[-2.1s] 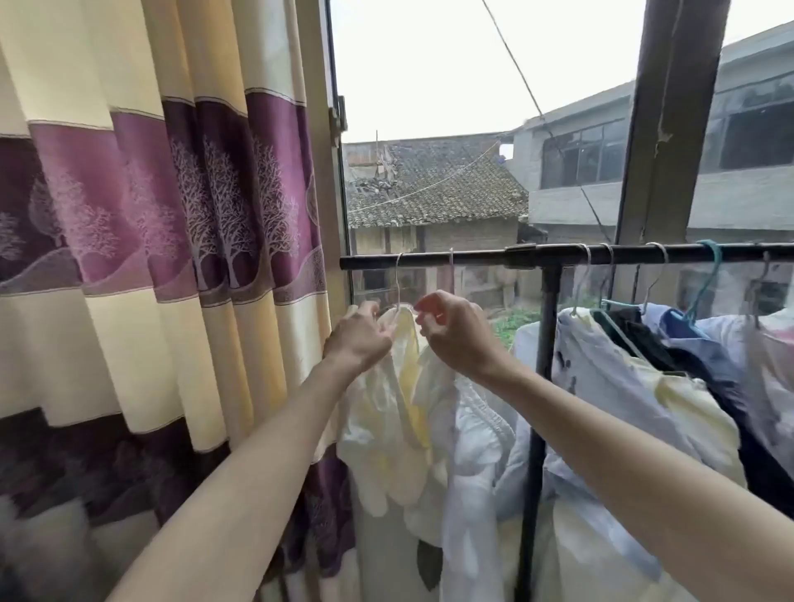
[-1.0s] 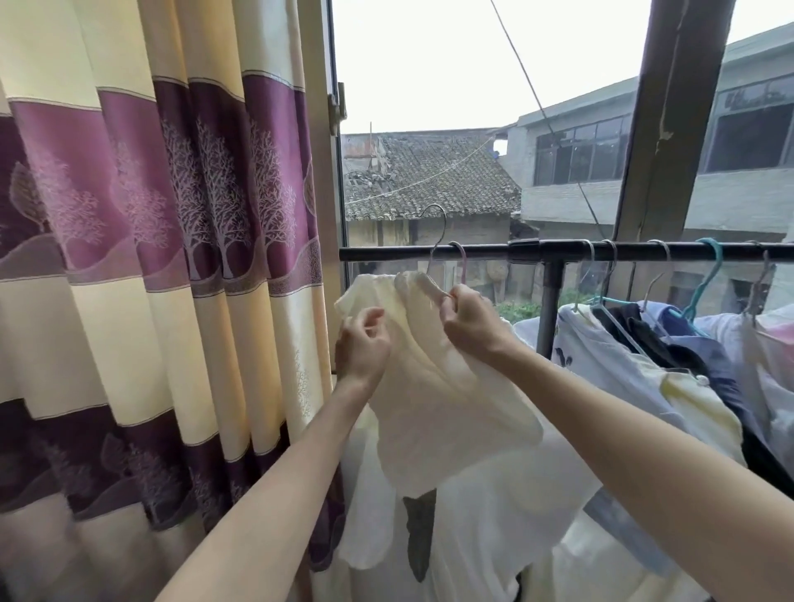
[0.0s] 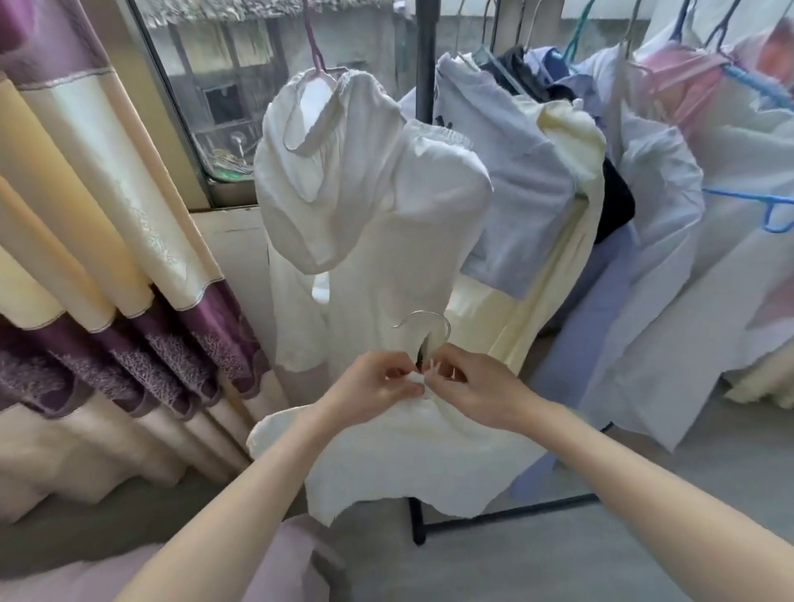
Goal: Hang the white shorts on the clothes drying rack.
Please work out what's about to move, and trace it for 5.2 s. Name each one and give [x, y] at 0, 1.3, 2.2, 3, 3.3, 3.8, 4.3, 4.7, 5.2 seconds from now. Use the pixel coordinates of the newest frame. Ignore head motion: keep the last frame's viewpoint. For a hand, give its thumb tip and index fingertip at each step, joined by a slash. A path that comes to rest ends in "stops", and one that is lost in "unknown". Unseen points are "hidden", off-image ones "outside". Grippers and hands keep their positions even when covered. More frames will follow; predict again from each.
cream-white shorts: [403, 459] [428, 451] [298, 366] [387, 321] [383, 341] [419, 340] [403, 333] [392, 327] [421, 344]
silver wire hanger: [428, 362] [421, 385] [306, 286] [403, 189] [461, 172] [471, 177] [497, 157] [491, 152] [489, 150]
left hand: [423, 390]/[418, 389] [370, 368]/[360, 353] [232, 236]/[224, 227] [291, 230]/[299, 225] [323, 217]/[328, 226] [266, 158]/[283, 169] [274, 194]/[275, 200] [256, 195]/[259, 221] [228, 241]/[224, 228]
right hand: [423, 372]/[428, 373] [424, 389]/[426, 396] [302, 284]/[312, 303] [392, 184]/[406, 204] [459, 167]/[455, 183] [478, 171]/[462, 185] [498, 141]/[481, 169] [495, 137]/[485, 160] [495, 136]/[486, 158]

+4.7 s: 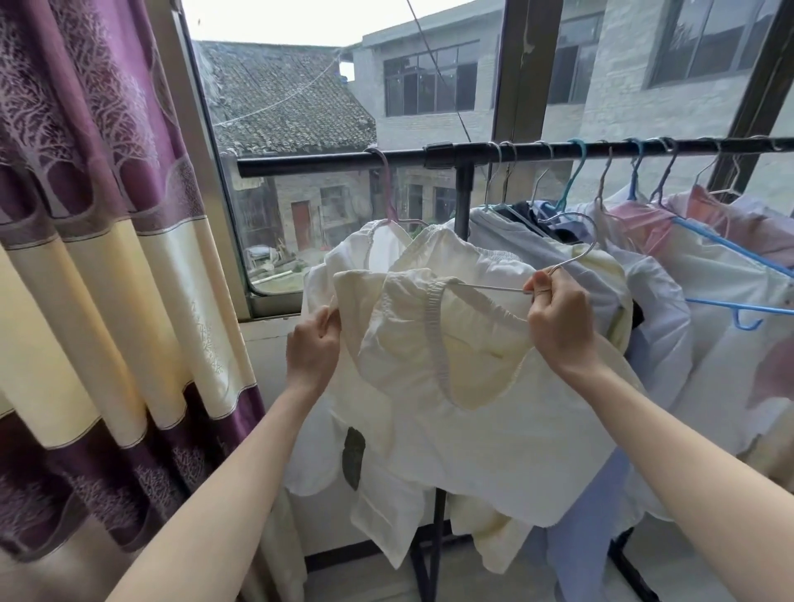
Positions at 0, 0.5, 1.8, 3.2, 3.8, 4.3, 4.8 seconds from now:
cream-white shorts: [465, 422] [493, 436] [471, 457] [319, 463] [319, 460] [299, 481] [363, 437]
silver wire hanger: [536, 281] [532, 278] [506, 304] [263, 283] [246, 299] [340, 315] [411, 287]
left hand: [335, 312]/[336, 333] [297, 351]/[288, 339] [402, 344]/[396, 337] [171, 335]/[199, 316] [160, 358]/[189, 342] [253, 344]/[266, 335] [176, 342]/[192, 341]
right hand: [542, 272]/[528, 284] [537, 269]/[528, 283] [503, 299]/[494, 316] [429, 317]/[430, 306] [454, 376]/[447, 369] [333, 302]/[341, 317] [409, 277]/[410, 290]

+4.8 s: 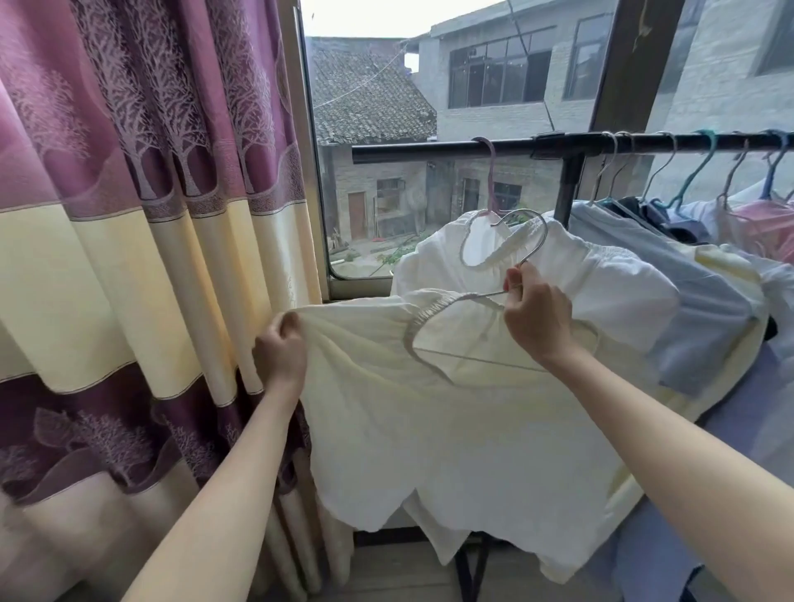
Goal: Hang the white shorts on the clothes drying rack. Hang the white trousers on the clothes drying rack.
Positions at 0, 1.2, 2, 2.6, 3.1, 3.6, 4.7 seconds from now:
cream-white shorts: [453, 422] [435, 447] [391, 423] [442, 421] [436, 347] [441, 353] [441, 353]
silver wire hanger: [514, 278] [442, 290] [373, 271] [427, 270] [442, 200] [440, 214] [440, 214]
white trousers: [583, 285] [583, 285] [583, 285] [583, 285] [583, 285] [583, 285] outside
pink plastic hanger: [491, 205] [491, 205] [491, 205] [491, 205] [491, 205] [486, 187] [725, 317]
left hand: [288, 314]/[297, 315] [367, 309]/[374, 316] [301, 304]/[310, 303] [365, 281]/[357, 268] [395, 203]/[392, 157] [394, 199]/[393, 144] [680, 348]/[655, 328]
right hand: [514, 268]/[511, 281] [553, 292]/[533, 278] [538, 344]/[537, 355] [466, 304]/[455, 318] [455, 230]/[454, 246] [499, 194]/[503, 190] outside

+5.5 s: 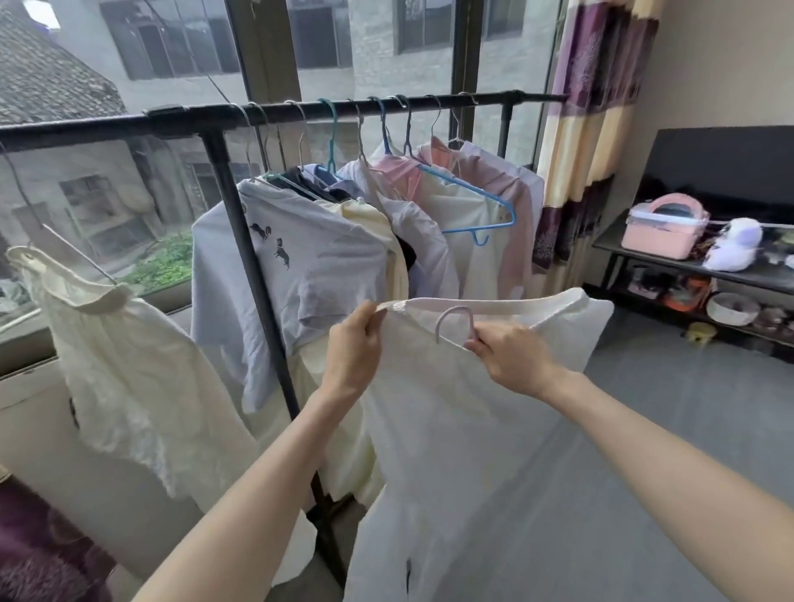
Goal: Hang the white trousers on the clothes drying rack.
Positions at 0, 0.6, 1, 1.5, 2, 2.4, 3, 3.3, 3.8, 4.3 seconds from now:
white trousers: [465, 422] [593, 389] [598, 398] [591, 408] [572, 417] [572, 417] [582, 432] [591, 428] [612, 419] [605, 433]
pink plastic hanger: [473, 333] [589, 265] [585, 280] [565, 279] [551, 305] [546, 304] [562, 284] [559, 284] [577, 276] [597, 285]
left hand: [377, 310]/[375, 334] [466, 326]/[427, 294] [395, 348]/[395, 360] [445, 356]/[405, 337] [415, 355]/[416, 352] [410, 332]/[414, 337] [410, 355]/[414, 343] [461, 342]/[452, 351] [456, 307]/[449, 318] [419, 351]/[427, 339]
right hand: [471, 340]/[483, 350] [591, 252]/[587, 270] [592, 269]/[586, 284] [572, 267]/[564, 283] [554, 295]/[554, 307] [548, 296]/[550, 312] [565, 274]/[561, 290] [560, 273]/[556, 292] [579, 268]/[576, 288] [598, 274]/[590, 293]

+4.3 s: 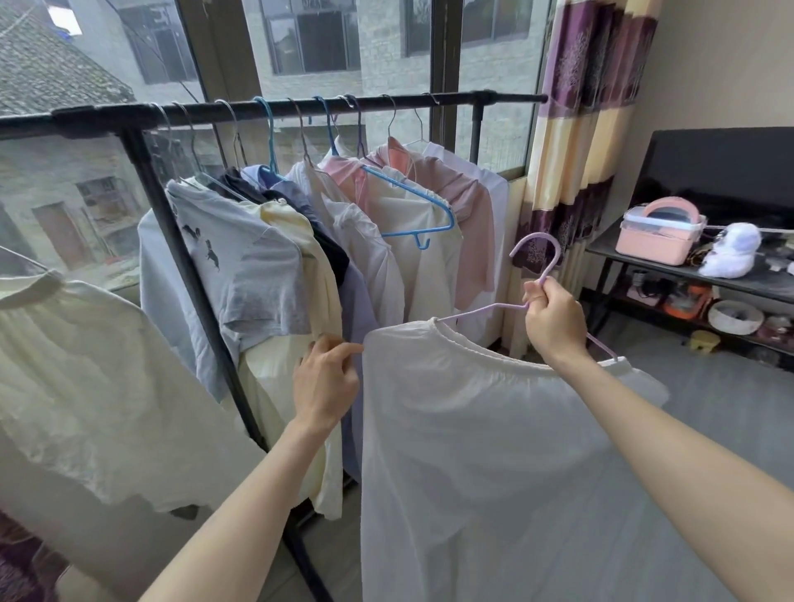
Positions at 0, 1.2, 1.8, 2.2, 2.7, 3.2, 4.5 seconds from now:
white trousers: [496, 453] [471, 470] [473, 418] [489, 405] [481, 418] [504, 409] [514, 410]
pink plastic hanger: [536, 292] [508, 293] [489, 222] [504, 211] [526, 240] [566, 211] [552, 236]
left hand: [347, 358]/[358, 345] [416, 321]/[424, 334] [407, 263]/[417, 274] [414, 256]/[426, 268] [429, 269]/[439, 278] [443, 334]/[435, 334] [454, 272]/[454, 269]
right hand: [530, 280]/[524, 301] [545, 308]/[546, 303] [537, 274]/[531, 279] [549, 253]/[527, 244] [502, 238]/[511, 250] [553, 192]/[553, 214] [535, 218]/[537, 245]

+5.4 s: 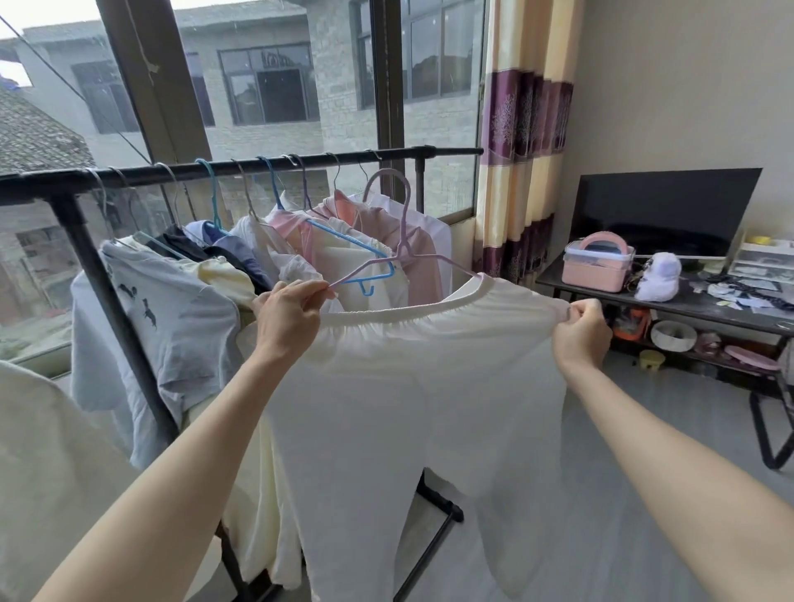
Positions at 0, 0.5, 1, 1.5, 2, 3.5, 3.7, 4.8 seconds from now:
white trousers: [416, 416] [411, 439] [427, 452] [454, 462] [460, 450] [427, 540] [361, 532] [94, 430]
pink plastic hanger: [403, 251] [427, 279] [460, 287] [467, 293] [461, 289] [346, 404] [260, 382] outside
left hand: [321, 288]/[333, 289] [345, 306]/[353, 302] [352, 339]/[351, 326] [378, 360]/[379, 326] [367, 347]/[365, 351] [281, 455]/[275, 428] [180, 416]/[181, 415] outside
right hand: [579, 311]/[571, 313] [501, 309]/[497, 277] [449, 281]/[452, 295] [458, 283]/[462, 302] [448, 283]/[456, 298] [360, 407]/[367, 430] [271, 385]/[280, 415] outside

